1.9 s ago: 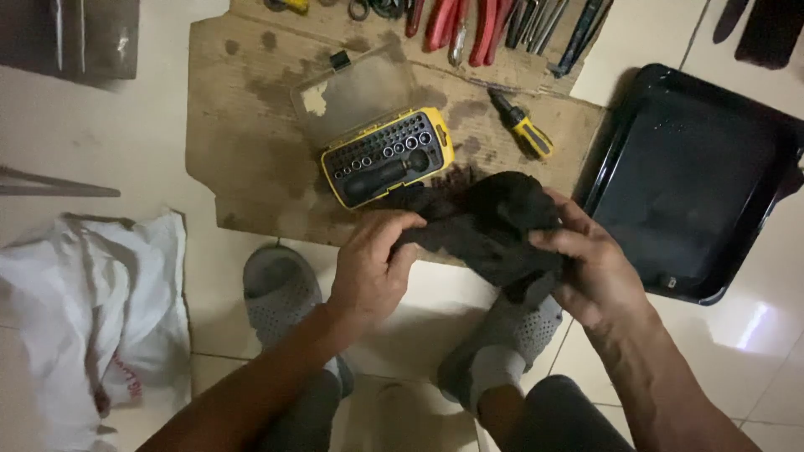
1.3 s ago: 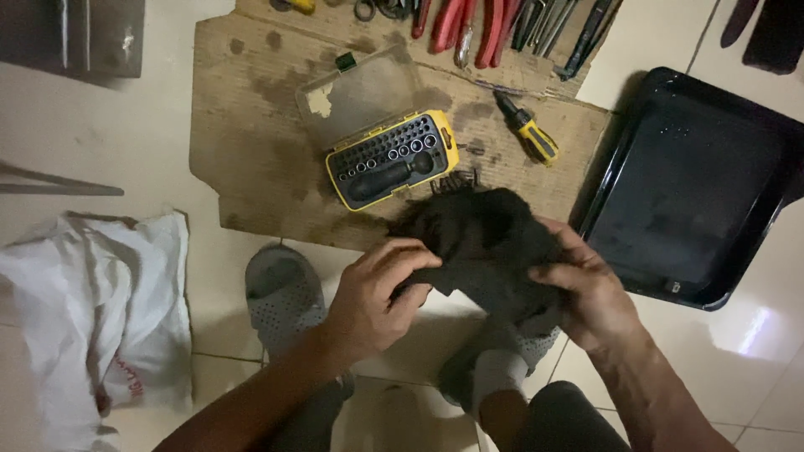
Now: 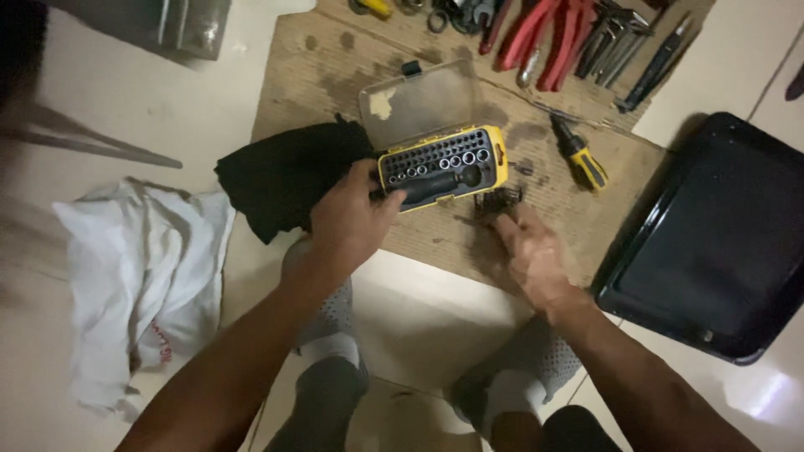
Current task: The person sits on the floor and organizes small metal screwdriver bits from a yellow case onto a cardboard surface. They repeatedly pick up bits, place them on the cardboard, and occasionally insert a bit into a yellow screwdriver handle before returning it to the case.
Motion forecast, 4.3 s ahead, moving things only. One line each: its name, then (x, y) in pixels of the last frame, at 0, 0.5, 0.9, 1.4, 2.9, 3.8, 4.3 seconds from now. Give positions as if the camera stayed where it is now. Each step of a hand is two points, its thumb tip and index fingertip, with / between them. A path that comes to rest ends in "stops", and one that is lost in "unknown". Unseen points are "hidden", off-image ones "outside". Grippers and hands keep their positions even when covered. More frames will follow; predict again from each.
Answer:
yellow bit case with clear lid: (440, 167) (431, 170) (443, 172) (457, 178) (451, 185) (447, 185) (436, 186)
small metal screwdriver bit: hidden hidden hidden hidden (545, 201) (550, 195) (491, 151)
left hand: (401, 195)/(378, 171) (388, 196)/(376, 175) (393, 168)/(379, 169) (408, 169)/(386, 169) (393, 187)/(376, 184) (390, 185)/(372, 184) (384, 189)/(371, 183)
right hand: (490, 256)/(496, 229) (427, 160)/(422, 164) (510, 201)/(517, 199) (527, 219)/(540, 205) (554, 200)/(547, 186) (559, 198)/(560, 183) (502, 151)/(497, 142)

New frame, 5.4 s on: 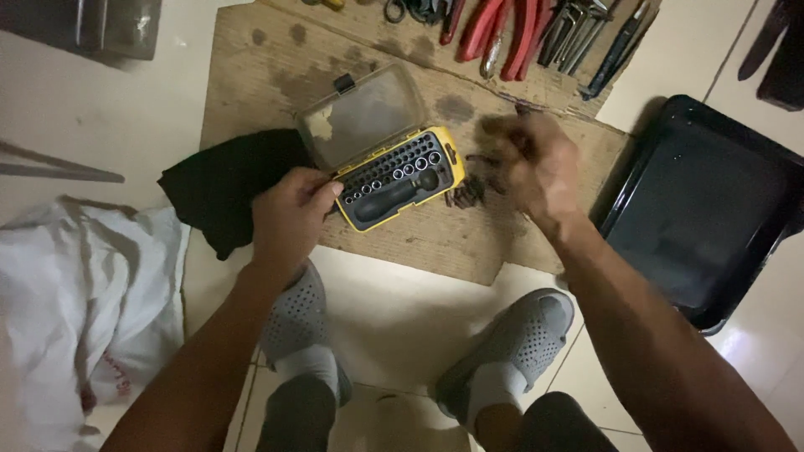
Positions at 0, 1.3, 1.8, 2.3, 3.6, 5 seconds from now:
small metal screwdriver bit: hidden (497, 188) (455, 149) (432, 140) hidden hidden
right hand: (484, 140)/(487, 123) (500, 190)/(502, 181) (461, 145)/(461, 145) (438, 142)/(438, 140) (482, 158)/(472, 145) (489, 201)/(496, 191)

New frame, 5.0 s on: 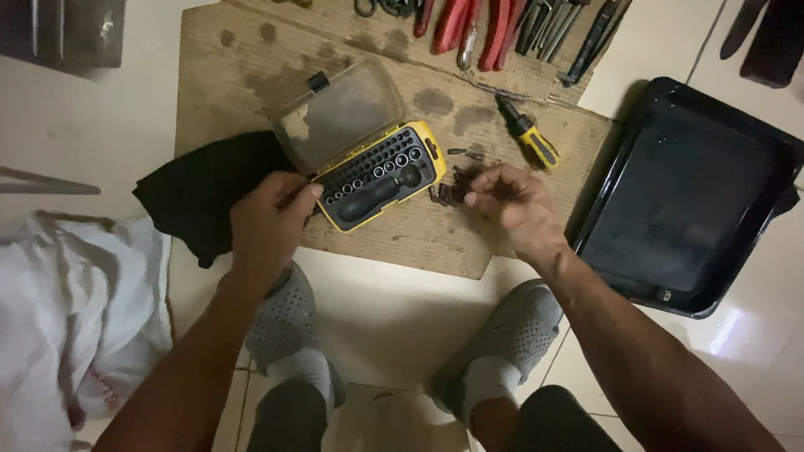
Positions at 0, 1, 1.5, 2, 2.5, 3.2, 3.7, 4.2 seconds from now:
small metal screwdriver bit: hidden hidden hidden hidden hidden (451, 190) (448, 160) (407, 140)
right hand: (470, 196)/(476, 185) (436, 167)/(438, 164) (427, 233)/(416, 217) (455, 204)/(469, 193) (464, 192)/(469, 190) (478, 193)/(462, 179) (450, 160)/(457, 154) (421, 171)/(427, 150)

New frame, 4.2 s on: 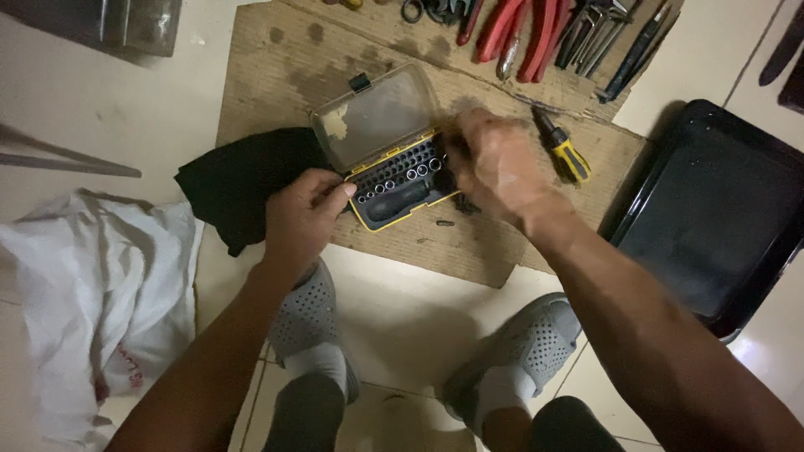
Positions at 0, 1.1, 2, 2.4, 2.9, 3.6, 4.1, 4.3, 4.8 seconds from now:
left hand: (355, 189)/(344, 186) (356, 188)/(345, 184) (357, 182)/(341, 182) (360, 183)/(343, 182) (357, 184)/(343, 183) (361, 181)/(343, 182) (359, 183)/(340, 183) (360, 181)/(341, 181) (338, 175)/(327, 179)
right hand: (456, 173)/(464, 153) (451, 150)/(451, 148) (504, 217)/(507, 203) (465, 206)/(464, 185) (490, 205)/(492, 189) (504, 215)/(510, 207) (485, 218)/(486, 208) (488, 222)/(488, 212) (512, 212)/(515, 201)

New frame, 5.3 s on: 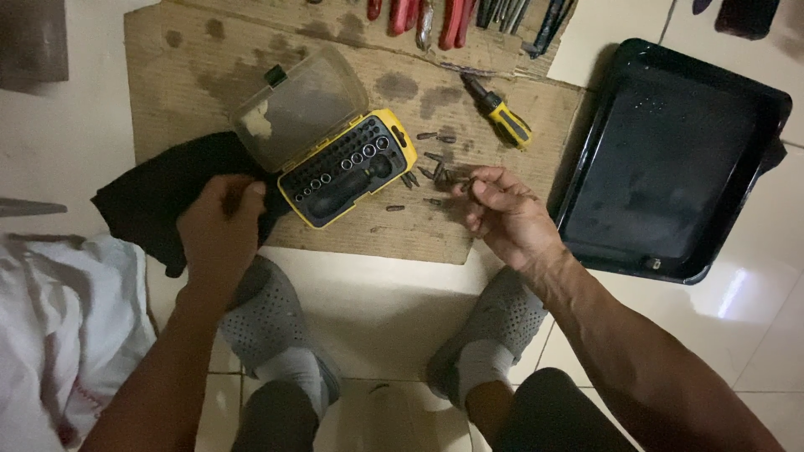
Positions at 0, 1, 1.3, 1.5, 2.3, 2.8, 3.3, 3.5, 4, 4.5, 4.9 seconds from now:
right hand: (473, 185)/(472, 175) (422, 211)/(434, 212) (435, 190)/(450, 173) (435, 182)/(443, 163) (471, 182)/(479, 175) (423, 195)/(425, 190) (425, 190)/(433, 180) (439, 179)/(451, 173) (405, 205)/(407, 198) (442, 176)/(444, 167) (451, 192)/(454, 186)

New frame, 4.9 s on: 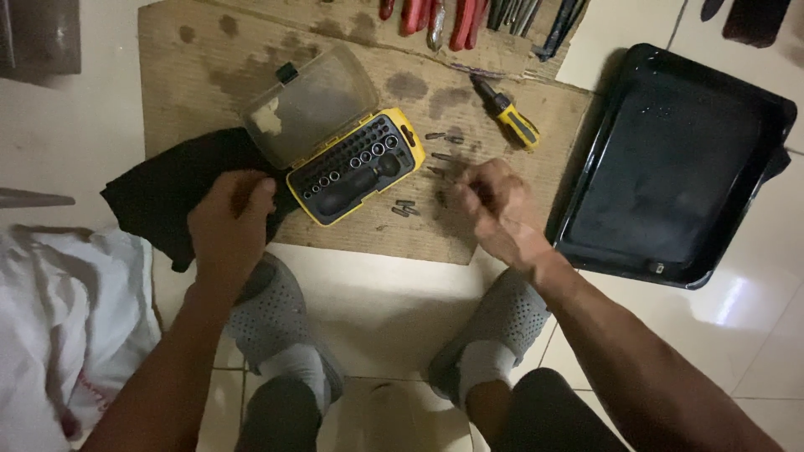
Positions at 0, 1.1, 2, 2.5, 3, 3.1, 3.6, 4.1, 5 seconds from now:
small metal screwdriver bit: (457, 183) (430, 256) (405, 248) (397, 243) (391, 236) (392, 239) (399, 240) (410, 247) (407, 245)
small metal screwdriver bit: hidden hidden hidden hidden (479, 178) (480, 180) (470, 191) (419, 247) hidden
left hand: (270, 181)/(264, 179) (425, 261)/(434, 245) (401, 253)/(400, 258) (394, 245)/(393, 254) (391, 239)/(385, 248) (391, 242)/(387, 250) (397, 243)/(392, 247) (414, 248)/(409, 246) (406, 241)/(403, 238)
right hand: (461, 189)/(464, 183) (438, 261)/(435, 258) (482, 190)/(490, 184) (475, 194)/(483, 184) (480, 183)/(484, 178) (479, 183)/(481, 173) (473, 201)/(469, 201) (425, 250)/(421, 254) (451, 201)/(448, 181)

